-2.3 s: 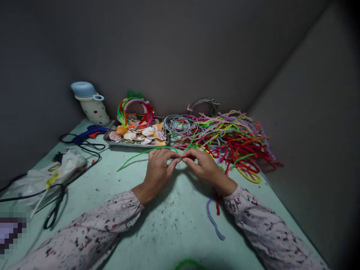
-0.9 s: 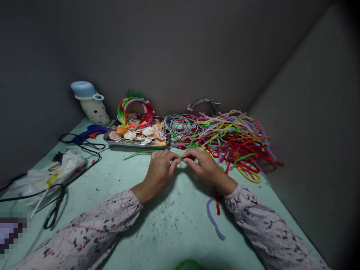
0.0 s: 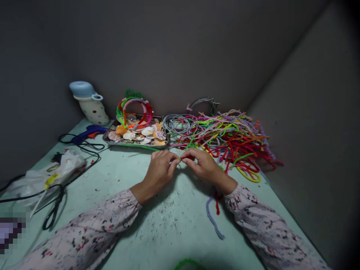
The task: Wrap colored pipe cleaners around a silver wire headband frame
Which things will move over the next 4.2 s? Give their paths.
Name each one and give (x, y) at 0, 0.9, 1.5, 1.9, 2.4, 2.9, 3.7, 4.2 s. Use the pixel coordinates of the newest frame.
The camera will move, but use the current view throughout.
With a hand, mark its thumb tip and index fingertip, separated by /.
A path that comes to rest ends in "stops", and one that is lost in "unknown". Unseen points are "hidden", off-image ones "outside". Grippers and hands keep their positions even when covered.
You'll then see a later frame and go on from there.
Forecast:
green pipe cleaner: (151, 149) (148, 147) (149, 143) (166, 149) (176, 172) (175, 179) (173, 179) (170, 178)
left hand: (179, 160)/(179, 162) (176, 161)/(178, 160) (172, 158)/(174, 156) (178, 166)/(184, 166) (174, 160)/(179, 155) (179, 158)/(177, 155) (178, 159)/(177, 159) (180, 159)/(177, 160)
right hand: (184, 160)/(181, 161) (184, 159)/(182, 160) (186, 156)/(183, 155) (188, 152)/(185, 152) (188, 153)/(186, 153) (184, 158)/(182, 158) stops

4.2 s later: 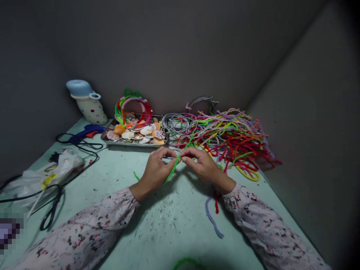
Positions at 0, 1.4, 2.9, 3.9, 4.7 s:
green pipe cleaner: (169, 177) (166, 180) (146, 156) (147, 157) (144, 150)

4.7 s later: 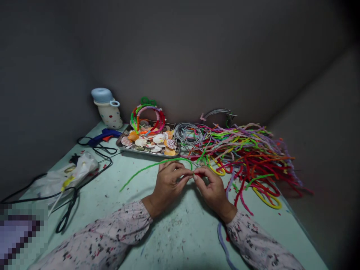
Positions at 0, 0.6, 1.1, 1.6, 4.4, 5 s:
green pipe cleaner: (157, 164) (154, 163) (155, 164) (163, 158) stops
partly wrapped silver wire headband: (192, 168) (192, 169) (191, 170) (191, 172) (183, 173) (182, 174)
smartphone: (15, 238) (15, 238) (15, 238) (15, 238) hidden (32, 233)

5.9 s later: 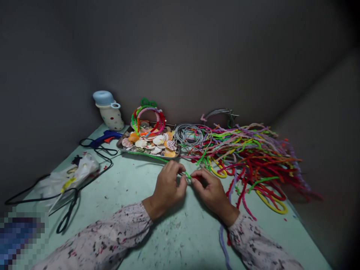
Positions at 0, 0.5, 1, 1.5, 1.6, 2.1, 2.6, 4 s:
green pipe cleaner: (161, 158) (166, 160) (167, 160) (167, 156) (168, 157) (168, 157) (177, 154) (189, 174)
partly wrapped silver wire headband: (190, 174) (193, 174) (193, 175) (193, 175) (193, 175) (193, 175) (193, 167) (207, 166)
left hand: (184, 176)/(186, 174) (189, 178)/(192, 176) (189, 177)/(192, 177) (188, 176)/(190, 178) (188, 176)/(189, 178) (189, 177)/(189, 179) (186, 173)/(188, 169) (196, 200)/(206, 194)
right hand: (194, 179)/(192, 177) (196, 178)/(194, 175) (197, 178)/(194, 176) (198, 176)/(198, 168) (198, 176)/(197, 169) (197, 176)/(196, 172) (202, 171)/(201, 169) (215, 165)/(211, 164)

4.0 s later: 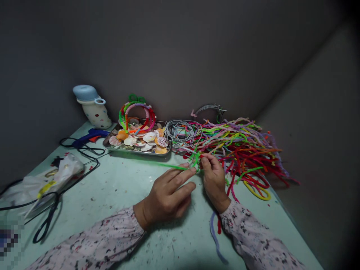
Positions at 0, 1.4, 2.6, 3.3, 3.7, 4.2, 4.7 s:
green pipe cleaner: (179, 168) (167, 175) (162, 172) (159, 156) stops
partly wrapped silver wire headband: (197, 159) (187, 160) (187, 162) stops
left hand: (186, 193)/(196, 187) (182, 168)/(182, 165) (184, 171)/(182, 170) (184, 171)/(181, 172) (184, 169)/(181, 171) stops
right hand: (204, 158)/(201, 157) (195, 168)/(191, 168) (192, 170)/(188, 170) stops

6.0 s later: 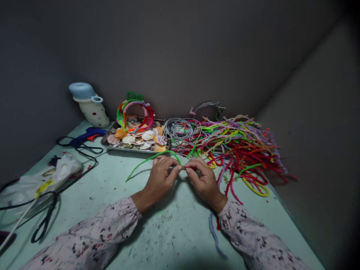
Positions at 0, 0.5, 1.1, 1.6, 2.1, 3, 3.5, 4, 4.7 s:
green pipe cleaner: (155, 156) (155, 155) (158, 153) (154, 162) (154, 161) (152, 157) (151, 158) (152, 160) (152, 163)
left hand: (181, 166)/(179, 171) (181, 167)/(179, 172) (181, 167)/(179, 167) (180, 169)/(177, 173) (180, 166)/(178, 171) (175, 162)/(174, 168) (175, 162)/(174, 168) (177, 164)/(176, 170) (178, 167)/(176, 171)
right hand: (188, 169)/(185, 170) (187, 169)/(185, 170) (189, 167)/(185, 165) (186, 169)/(182, 169) (187, 168)/(182, 168) (193, 162)/(190, 159) (195, 161)/(191, 157) (184, 170)/(179, 163) (183, 169)/(181, 168)

